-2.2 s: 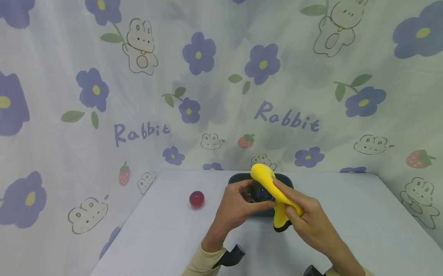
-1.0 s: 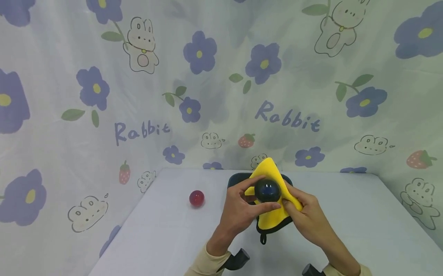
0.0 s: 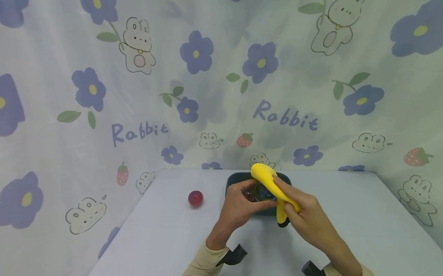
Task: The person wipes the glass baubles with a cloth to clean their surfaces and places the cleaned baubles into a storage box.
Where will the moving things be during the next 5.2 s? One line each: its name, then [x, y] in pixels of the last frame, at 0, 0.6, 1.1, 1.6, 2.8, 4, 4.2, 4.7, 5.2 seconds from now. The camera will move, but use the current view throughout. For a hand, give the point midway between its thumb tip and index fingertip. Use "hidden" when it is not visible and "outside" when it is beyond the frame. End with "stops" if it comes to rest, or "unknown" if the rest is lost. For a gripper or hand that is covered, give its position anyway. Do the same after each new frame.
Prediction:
yellow cleaning cloth: [276, 191] [280, 191] [276, 204] [281, 202] [326, 163] [325, 164] [324, 165] [323, 165] [320, 166]
blue glass bauble: hidden hidden hidden [315, 174] [295, 181] [294, 194] [293, 194] [298, 189] [298, 189]
left hand: [265, 192] [270, 197] [265, 190] [263, 189] [268, 187] [276, 200] [276, 201] [262, 187] [201, 179]
right hand: [273, 191] [276, 189] [274, 192] [280, 191] [337, 159] [335, 160] [334, 160] [332, 160] [329, 161]

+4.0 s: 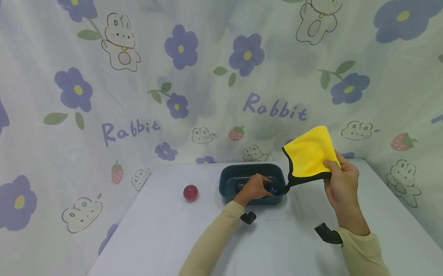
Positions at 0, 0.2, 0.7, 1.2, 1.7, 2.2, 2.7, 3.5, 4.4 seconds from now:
yellow cleaning cloth: [311, 156] [310, 156] [309, 157] [306, 158] [303, 158] [301, 159] [299, 160] [291, 165] [267, 177]
red glass bauble: [190, 192] [190, 192] [190, 192] [190, 192] [190, 192] [191, 192] [195, 195] [221, 183] [252, 181]
left hand: [268, 192] [268, 192] [253, 179] [193, 174] [179, 188] [182, 192] [187, 194] [217, 184] [248, 181]
right hand: [320, 151] [319, 151] [318, 151] [315, 152] [312, 152] [309, 153] [306, 155] [298, 158] [268, 171]

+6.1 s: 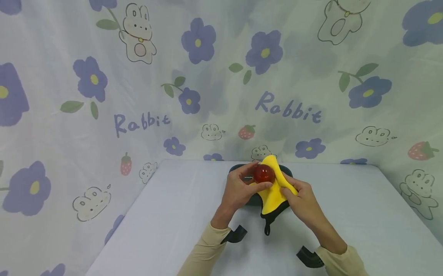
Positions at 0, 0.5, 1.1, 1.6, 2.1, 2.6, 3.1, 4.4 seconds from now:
yellow cleaning cloth: [273, 190] [275, 183] [271, 180] [276, 181] [271, 193] [273, 190] [277, 185] [275, 190]
red glass bauble: [264, 176] [259, 176] [264, 187] [269, 187] [267, 180] [262, 175] [261, 177] [268, 184]
left hand: [258, 172] [257, 176] [266, 192] [267, 189] [263, 180] [257, 172] [259, 178] [265, 185]

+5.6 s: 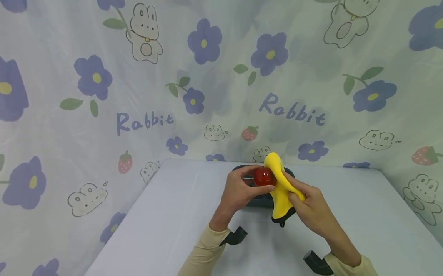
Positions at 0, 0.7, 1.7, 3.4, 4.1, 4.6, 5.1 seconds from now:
red glass bauble: [264, 178] [269, 188] [271, 180] [273, 192] [270, 180] [265, 176] [265, 179]
left hand: [262, 178] [271, 193] [267, 180] [272, 197] [268, 181] [263, 175] [265, 181]

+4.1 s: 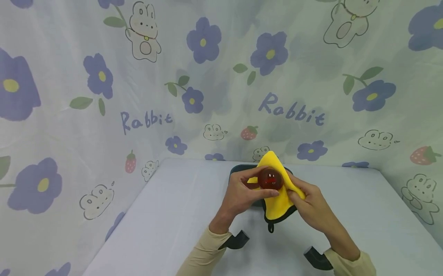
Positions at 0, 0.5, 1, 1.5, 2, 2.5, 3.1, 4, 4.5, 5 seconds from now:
yellow cleaning cloth: [277, 192] [279, 188] [278, 181] [274, 179] [278, 181] [283, 186] [274, 193] [278, 187] [275, 180] [279, 183]
red glass bauble: [270, 179] [265, 176] [264, 179] [265, 183] [272, 187] [275, 186] [270, 177] [262, 176] [264, 183] [272, 189]
left hand: [268, 180] [263, 174] [265, 181] [268, 190] [272, 190] [274, 187] [267, 178] [260, 176] [268, 188] [273, 192]

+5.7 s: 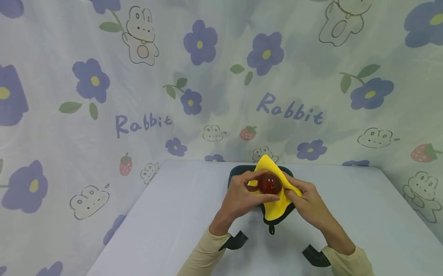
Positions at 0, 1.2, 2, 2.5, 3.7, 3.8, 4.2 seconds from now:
yellow cleaning cloth: [276, 192] [276, 190] [272, 180] [278, 185] [276, 191] [277, 190] [277, 184]
red glass bauble: [269, 185] [258, 177] [265, 187] [271, 190] [262, 176] stops
left hand: [268, 186] [257, 176] [268, 191] [271, 192] [259, 174] [259, 175] [262, 180]

